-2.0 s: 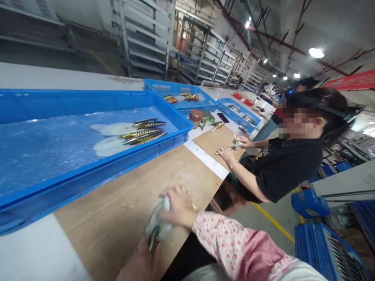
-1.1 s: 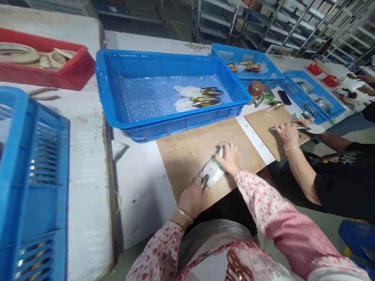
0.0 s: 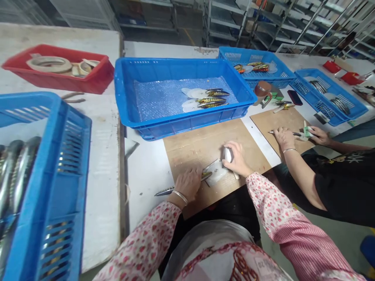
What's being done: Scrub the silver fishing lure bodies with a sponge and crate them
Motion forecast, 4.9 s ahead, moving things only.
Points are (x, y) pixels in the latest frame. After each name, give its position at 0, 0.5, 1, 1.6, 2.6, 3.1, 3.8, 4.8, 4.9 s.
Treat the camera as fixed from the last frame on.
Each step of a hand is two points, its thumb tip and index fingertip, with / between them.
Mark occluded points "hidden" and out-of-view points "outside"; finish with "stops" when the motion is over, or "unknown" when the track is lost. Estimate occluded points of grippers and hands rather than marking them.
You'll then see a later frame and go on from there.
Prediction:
white and green scrubbing sponge: (227, 156) (212, 161) (219, 157) (217, 158) (205, 159) (223, 153) (224, 153) (215, 153) (224, 152)
right hand: (226, 160)/(225, 147) (210, 166)/(204, 150) (211, 164)/(206, 150) (212, 164)/(207, 150) (207, 163)/(202, 150) (213, 159)/(210, 147) (214, 158)/(212, 144) (211, 159)/(210, 144) (218, 157)/(217, 143)

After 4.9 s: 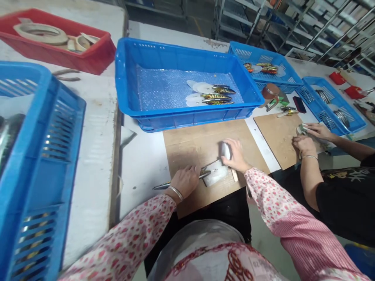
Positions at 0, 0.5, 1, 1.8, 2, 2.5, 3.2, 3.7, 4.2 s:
white and green scrubbing sponge: (226, 152) (204, 159) (217, 154) (207, 156) (219, 152) (241, 142) (226, 154) (220, 165) (228, 149)
silver-gold fishing lure with orange belly: (184, 180) (184, 181) (185, 182) (183, 183) (183, 182) (199, 180) (205, 184) stops
left hand: (197, 175)/(197, 174) (197, 174)/(198, 172) (196, 174)/(197, 175) (195, 175)/(196, 174) (195, 175)/(196, 177) (204, 182)/(201, 175) (210, 185)/(207, 179) stops
right hand: (219, 157)/(219, 142) (209, 163)/(202, 148) (212, 159)/(209, 144) (206, 160)/(205, 145) (217, 156)/(218, 144) (239, 142)/(243, 132) (221, 157)/(224, 146) (218, 163)/(218, 151) (222, 156)/(224, 145)

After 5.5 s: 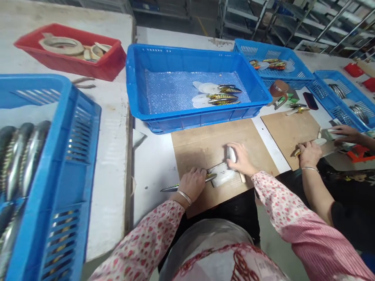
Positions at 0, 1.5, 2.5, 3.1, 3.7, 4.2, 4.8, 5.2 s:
white and green scrubbing sponge: (231, 156) (246, 151) (259, 205) (240, 160) (237, 161) (233, 163) (228, 165) (232, 161)
silver-gold fishing lure with orange belly: (191, 183) (209, 182) (200, 183) (215, 193) (217, 190) (219, 191) (221, 191) (222, 188)
left hand: (203, 176)/(204, 175) (210, 187)/(211, 182) (210, 181)/(205, 174) (222, 195)/(223, 179) (227, 190)/(224, 175) unknown
right hand: (219, 161)/(217, 147) (241, 153)/(243, 143) (253, 204)/(243, 186) (239, 159)/(240, 149) (236, 160)/(238, 150) (232, 158)/(231, 149) (228, 160)/(228, 150) (230, 160)/(229, 151)

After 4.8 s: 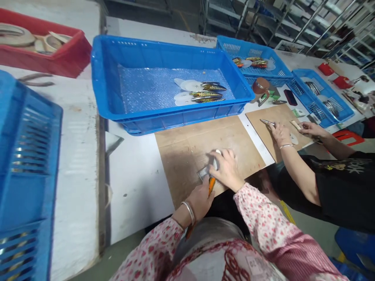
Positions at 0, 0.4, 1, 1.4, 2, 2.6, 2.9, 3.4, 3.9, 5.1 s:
white and green scrubbing sponge: (214, 163) (219, 159) (204, 151) (206, 154) (214, 152) (213, 153) (217, 155) (214, 158) (214, 160) (234, 154)
silver-gold fishing lure with orange belly: (209, 190) (210, 187) (196, 176) (196, 175) (197, 177) (196, 174) (197, 174) (196, 174) (194, 175) (196, 179)
left hand: (213, 190)/(211, 176) (213, 189)/(211, 175) (196, 175)/(202, 170) (198, 173)/(200, 172) (196, 173)/(199, 173) (199, 173)/(199, 172) (199, 173)/(200, 171) (198, 172)/(200, 171) (197, 172)/(201, 171) (195, 176)/(198, 174)
right hand: (215, 158)/(214, 148) (217, 159)/(215, 150) (206, 157)/(203, 147) (212, 155)/(208, 151) (211, 155)/(210, 146) (216, 156)/(214, 152) (215, 157)/(213, 153) (213, 163)/(209, 160) (213, 163)/(209, 161) (226, 152)/(226, 149)

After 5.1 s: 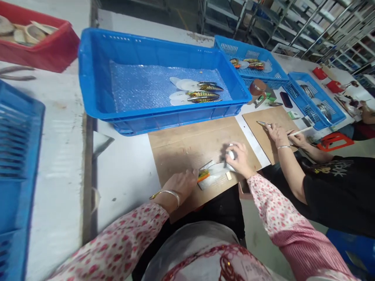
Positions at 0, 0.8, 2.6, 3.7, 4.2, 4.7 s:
white and green scrubbing sponge: (230, 156) (222, 155) hidden (233, 152) (231, 151) (229, 152)
right hand: (222, 155)/(222, 151) (214, 155)/(219, 152) unknown

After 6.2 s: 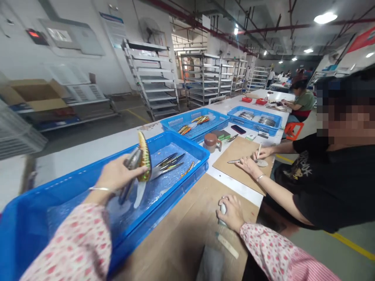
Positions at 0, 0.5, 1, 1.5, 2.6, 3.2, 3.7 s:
white and green scrubbing sponge: (223, 211) (226, 210) (228, 208) (229, 207) (228, 208) (218, 224) (219, 230)
dark-backed silver-gold fishing lure: (130, 173) outside outside outside outside outside outside
green-gold striped fishing lure: (144, 156) outside outside outside stops
left hand: (146, 167)/(136, 165) outside outside outside outside outside outside
right hand: (219, 211)/(220, 206) (221, 209)/(223, 205) (223, 208)/(225, 203) (223, 207)/(226, 201) (223, 207)/(225, 201) (214, 226)/(215, 219) (216, 240)/(215, 233)

